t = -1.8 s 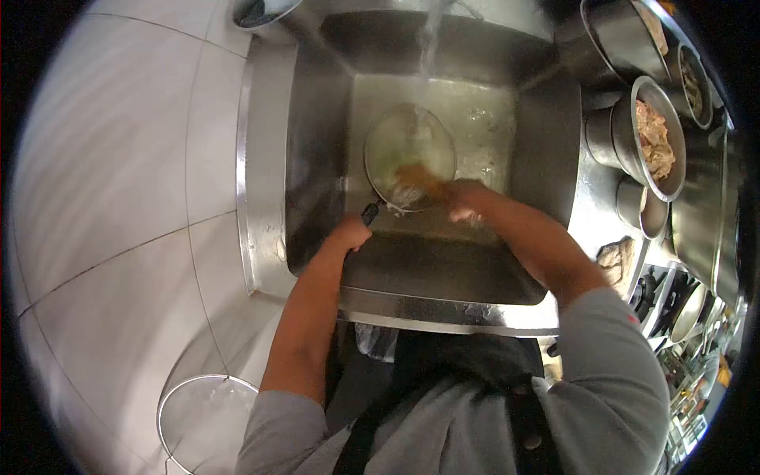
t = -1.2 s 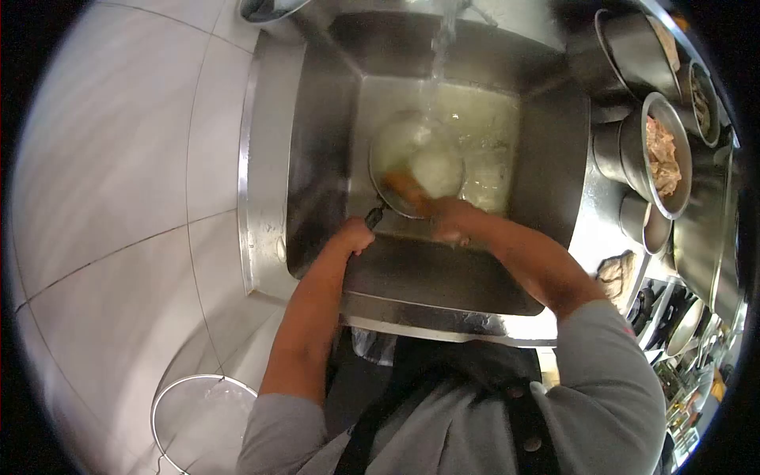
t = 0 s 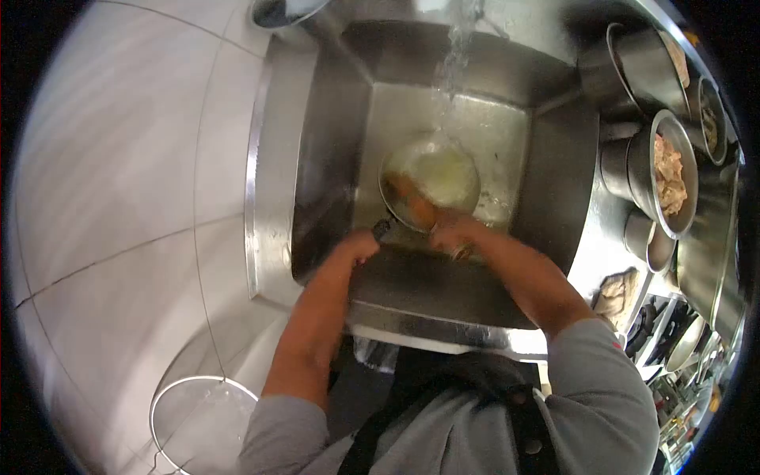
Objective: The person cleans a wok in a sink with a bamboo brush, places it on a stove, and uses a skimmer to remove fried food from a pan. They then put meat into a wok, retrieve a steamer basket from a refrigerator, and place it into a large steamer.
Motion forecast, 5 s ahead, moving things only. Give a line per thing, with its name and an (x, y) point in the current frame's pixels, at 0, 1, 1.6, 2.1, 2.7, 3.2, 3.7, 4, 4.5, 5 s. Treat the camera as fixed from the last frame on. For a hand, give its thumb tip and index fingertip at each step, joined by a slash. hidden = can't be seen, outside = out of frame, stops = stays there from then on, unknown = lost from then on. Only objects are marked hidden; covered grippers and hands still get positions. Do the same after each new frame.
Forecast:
small metal wok with black handle: (430, 182) (436, 176) (438, 180) (438, 176) (440, 179) (437, 174) (451, 157) (488, 129) (429, 173) (426, 182)
bamboo wok brush: (423, 210) (418, 175) (421, 205) (426, 212) (433, 192) (431, 181) (449, 186) (546, 175) (430, 229) (466, 180)
left hand: (372, 251)/(365, 254) (375, 248)/(370, 252) (367, 229)/(364, 232) (370, 227)/(366, 232) (367, 232)/(365, 234) (371, 226)/(369, 231) (406, 220)/(398, 230) (480, 174)/(472, 184) (395, 249)/(389, 243) (394, 256)/(385, 257)
right hand: (441, 232)/(444, 225) (400, 188)/(398, 195) (432, 231)/(443, 199) (449, 230)/(457, 219) (454, 219)/(443, 189) (459, 211)/(441, 182) (457, 208)/(466, 183) (529, 211)/(537, 192) (448, 259)/(445, 234) (474, 210)/(462, 189)

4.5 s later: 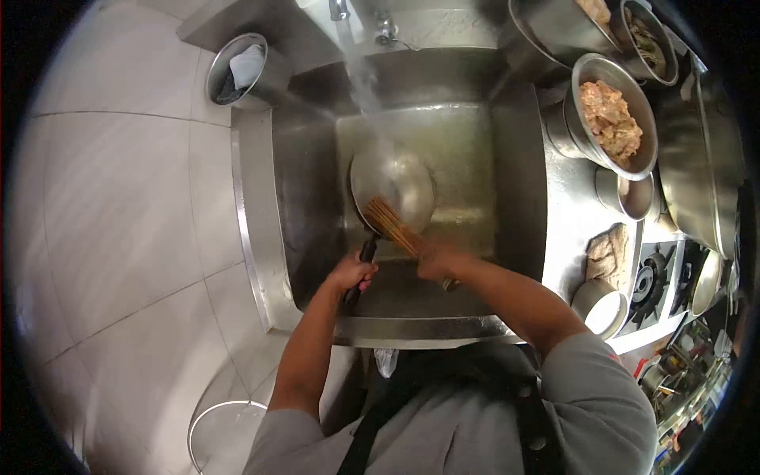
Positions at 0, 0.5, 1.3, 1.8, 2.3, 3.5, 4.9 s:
small metal wok with black handle: (392, 190) (394, 198) (397, 197) (401, 198) (404, 196) (353, 151) (410, 174)
bamboo wok brush: (406, 240) (435, 186) (424, 186) (408, 223) (384, 219) (396, 190) (394, 204)
left hand: (378, 264)/(372, 260) (380, 271)/(371, 274) (383, 275)/(375, 278) (384, 274)/(377, 278) (385, 274)/(378, 279) (349, 263)/(339, 255) (400, 272)/(396, 269)
right hand: (428, 262)/(422, 241) (449, 212)/(434, 195) (450, 207)/(439, 185) (421, 234)/(417, 218) (386, 224)/(393, 216) (408, 235)/(401, 186) (406, 238)/(407, 193)

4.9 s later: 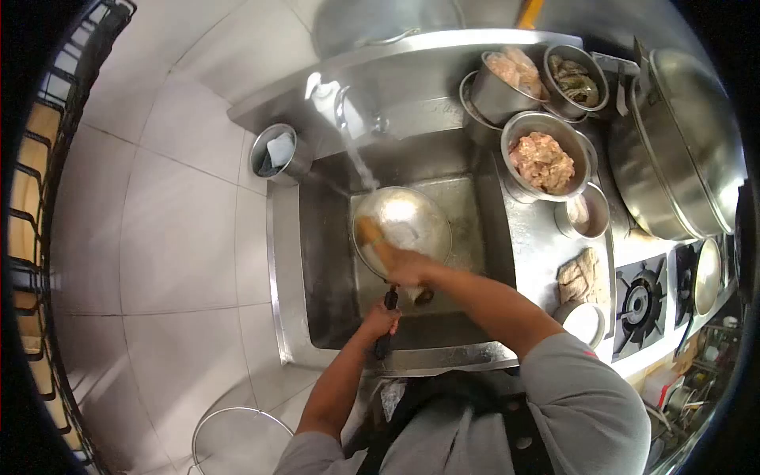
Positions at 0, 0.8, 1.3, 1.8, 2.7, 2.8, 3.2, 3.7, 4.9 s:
small metal wok with black handle: (401, 234) (357, 257) (372, 298) (340, 284) (292, 259) (282, 257) (273, 290) (668, 264) (677, 342)
bamboo wok brush: (386, 253) (448, 301) hidden hidden hidden hidden hidden hidden hidden
left hand: (396, 311)/(393, 309) (387, 327)/(377, 319) (409, 338)/(405, 338) (379, 347)/(372, 350) (325, 350)/(315, 347) (326, 351)/(315, 348) (391, 387)/(386, 382) (638, 452)/(637, 443) (655, 382)/(656, 381)
right hand: (395, 276)/(396, 245) (476, 332)/(447, 264) unknown

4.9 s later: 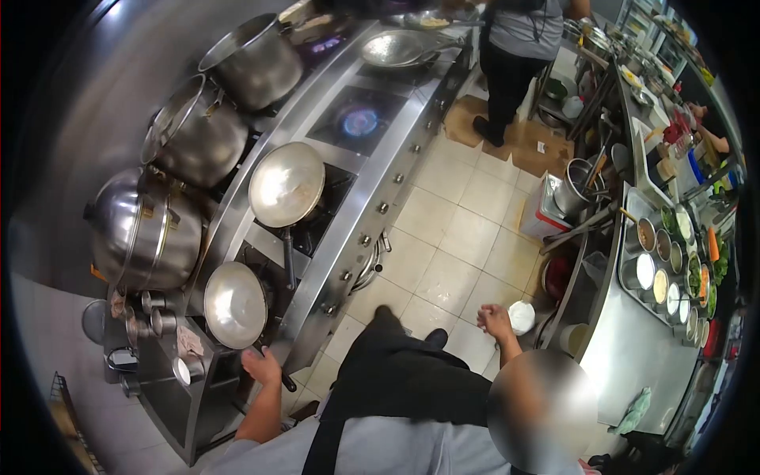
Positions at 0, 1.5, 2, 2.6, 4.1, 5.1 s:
wire mesh skimmer: (398, 49) (397, 53) (391, 50) (360, 24) (327, 18) (331, 12)
perforated metal strainer ladle: (392, 47) (394, 46) (396, 24) (394, 46) (390, 65) (390, 65)
fried meat pieces: hidden outside outside outside (319, 9) (329, 8)
left hand: (261, 345)/(256, 346) (441, 55)/(444, 57) (445, 59)/(445, 63) (431, 41)/(431, 46) (467, 165)/(468, 170) (445, 223)/(448, 229)
right hand: (481, 308)/(482, 307) (450, 31)/(453, 29) (452, 19)/(454, 19) (451, 38)/(450, 38) (354, 13)/(356, 13) (361, 4)/(362, 5)

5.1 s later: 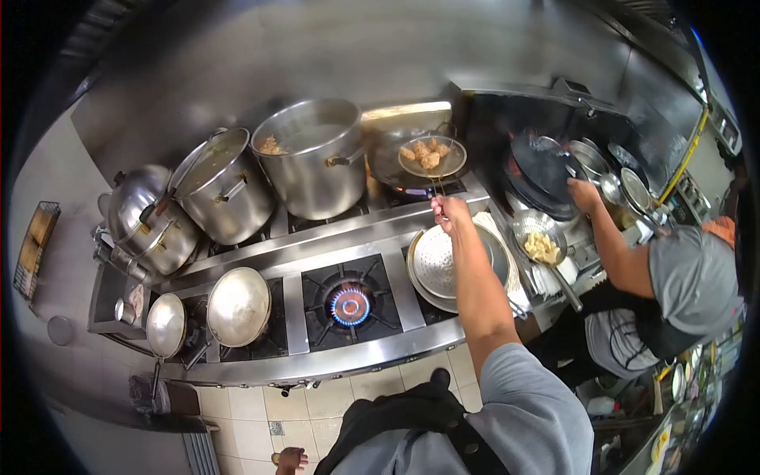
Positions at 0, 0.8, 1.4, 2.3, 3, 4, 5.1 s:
wire mesh skimmer: (432, 157) (451, 265) stops
metal tongs: (513, 305) (513, 305) (513, 305) (513, 305) (513, 305) (513, 305) (475, 272)
fried meat pieces: (425, 153) (443, 258) stops
left hand: (302, 445)/(305, 448) (303, 460)/(301, 460) (255, 462)/(257, 462) (282, 456)/(282, 457) (277, 453)/(278, 454) (287, 435)/(292, 433) (423, 346)/(426, 346)
right hand: (437, 194)/(435, 198) (466, 363)/(454, 367) (452, 341)/(455, 339) (453, 337)/(450, 338) (452, 340)/(455, 336) (517, 354)/(512, 355) (501, 280)/(504, 283)

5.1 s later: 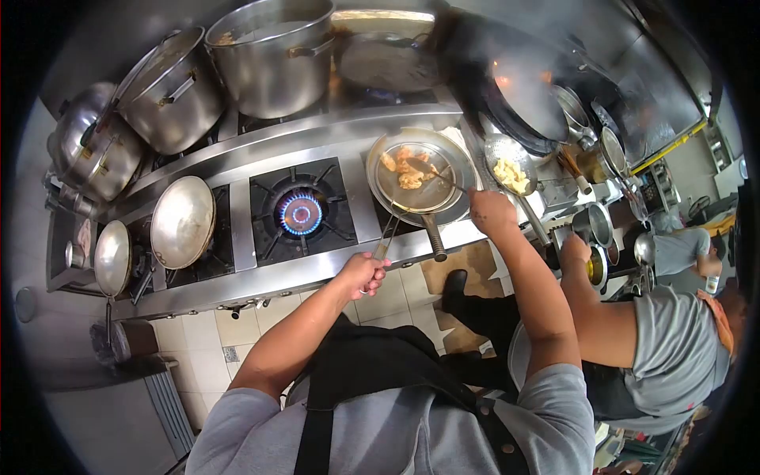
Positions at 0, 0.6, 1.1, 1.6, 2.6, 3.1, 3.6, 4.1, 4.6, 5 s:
metal tongs: (449, 182) (430, 168) (444, 158) (457, 149) (440, 149) (448, 151) (435, 164) (424, 160) (445, 159) (460, 158)
right hand: (476, 196)/(478, 200) (454, 175)/(456, 177) (449, 174)/(451, 174) (485, 162)/(481, 162) (465, 149)/(461, 152) (469, 164)/(470, 165) (450, 171)/(454, 173) (439, 167)/(437, 165) (442, 173)/(445, 169) (486, 164)/(486, 162)

